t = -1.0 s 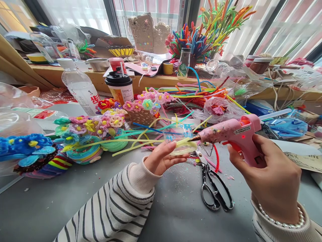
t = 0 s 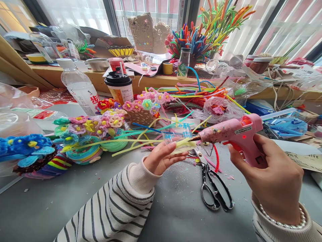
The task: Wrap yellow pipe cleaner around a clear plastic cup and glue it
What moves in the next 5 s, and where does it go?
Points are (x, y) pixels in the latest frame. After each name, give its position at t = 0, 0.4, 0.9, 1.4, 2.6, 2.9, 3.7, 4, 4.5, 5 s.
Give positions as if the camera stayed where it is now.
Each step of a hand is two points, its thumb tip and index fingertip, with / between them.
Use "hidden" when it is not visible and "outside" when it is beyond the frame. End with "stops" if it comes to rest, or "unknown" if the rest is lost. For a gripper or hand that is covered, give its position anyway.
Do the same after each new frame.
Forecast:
clear plastic cup with yellow pipe cleaner: (178, 138) (178, 137) (177, 136) (173, 133) (124, 116) (138, 119) (175, 136) (177, 138) (175, 131) (178, 137)
pink hot glue gun: (241, 133) (241, 133) (242, 133) (250, 130) (252, 147) (248, 148) (249, 155) stops
left hand: (173, 143)/(181, 140) (173, 143)/(180, 139) (175, 145)/(177, 138) (173, 143)/(175, 135) (101, 129)/(133, 109) (122, 127)/(143, 114) (167, 147)/(171, 132) (163, 142)/(168, 131) (174, 150)/(159, 122) (179, 157)/(168, 127)
right hand: (231, 148)/(243, 135) (232, 148)/(244, 135) (233, 149)/(247, 134) (234, 144)/(254, 130) (260, 166)/(257, 151) (256, 166)/(251, 151) (240, 141)/(228, 131) (191, 137)/(188, 139) (186, 137)/(184, 142) (187, 142)/(180, 140)

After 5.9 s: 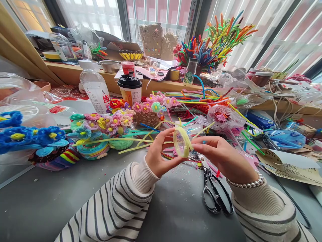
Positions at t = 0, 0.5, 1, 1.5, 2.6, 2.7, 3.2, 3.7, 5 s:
clear plastic cup with yellow pipe cleaner: (187, 140) (186, 140) (186, 139) (186, 140) (183, 135) (181, 136) (173, 141) (180, 145) (180, 143)
left hand: (187, 160)/(178, 131) (187, 160)/(176, 131) (187, 159)/(176, 130) (187, 159)/(177, 131) (179, 153)/(172, 125) (176, 150)/(171, 126) (177, 146)/(175, 129) (187, 156)/(187, 137) (181, 151)/(179, 133)
right hand: (193, 148)/(186, 148) (191, 149)/(189, 150) (194, 147)/(191, 148) (192, 148)/(191, 151) (196, 140)/(194, 145) (190, 142)/(188, 146) (184, 156)/(181, 154) (192, 145)/(187, 138) (185, 150)/(182, 134)

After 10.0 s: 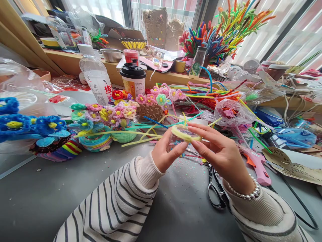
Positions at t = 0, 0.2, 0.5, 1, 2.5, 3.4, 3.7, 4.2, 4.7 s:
left hand: (187, 142)/(186, 127) (187, 142)/(186, 126) (187, 142)/(187, 127) (190, 145)/(186, 127) (185, 140)/(187, 140) (187, 144)/(188, 141) (187, 143)/(188, 140) (188, 143)/(188, 136) (188, 143)/(187, 136)
right hand: (193, 145)/(187, 129) (193, 145)/(187, 129) (193, 145)/(187, 128) (193, 145)/(187, 128) (184, 159)/(184, 121) (183, 161)/(185, 122) (182, 160)/(185, 121) (183, 155)/(186, 120) (184, 154)/(186, 119)

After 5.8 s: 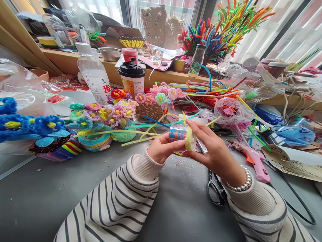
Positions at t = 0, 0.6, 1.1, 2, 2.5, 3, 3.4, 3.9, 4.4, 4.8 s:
clear plastic cup with yellow pipe cleaner: (182, 137) (182, 137) (182, 137) (184, 134) (198, 116) (217, 120) (222, 114) (222, 122) (227, 118) (229, 118)
left hand: (188, 143)/(188, 137) (188, 143)/(187, 137) (186, 143)/(185, 137) (191, 140)/(189, 136) (201, 131)/(199, 130) (221, 131)/(232, 118) (164, 83)/(165, 82) (190, 121)/(184, 124) (194, 128)/(190, 129) (194, 127)/(184, 131)
right hand: (183, 152)/(185, 120) (184, 152)/(185, 121) (184, 151)/(185, 120) (183, 150)/(190, 115) (215, 129)/(208, 105) (234, 122)/(229, 122) (242, 120)/(238, 120) (243, 125)/(238, 124) (240, 123)/(237, 122) (243, 122)/(243, 121)

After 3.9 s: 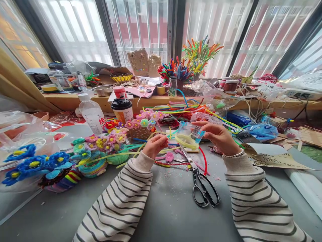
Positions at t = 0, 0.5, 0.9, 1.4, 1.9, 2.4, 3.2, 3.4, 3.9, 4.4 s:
clear plastic cup with yellow pipe cleaner: (190, 135) (192, 131) (191, 132) (191, 131) (178, 134) (177, 135) (179, 137) (180, 137) (170, 138) (170, 148)
left hand: (167, 138)/(166, 140) (174, 142)/(172, 143) (173, 142)/(168, 146) (174, 144)/(173, 139) (175, 144)/(171, 135) (173, 141)/(171, 136) (177, 148)/(169, 131) (178, 151)/(169, 130) (161, 150)/(164, 129) (155, 158)/(168, 134)
right hand: (202, 135)/(200, 134) (200, 134)/(199, 133) (201, 133)/(199, 133) (203, 130)/(202, 130) (188, 136)/(187, 135) (188, 136)/(187, 136) (181, 145)/(180, 145) (182, 141)/(180, 145) (184, 153)/(180, 148) (188, 147)/(187, 138)

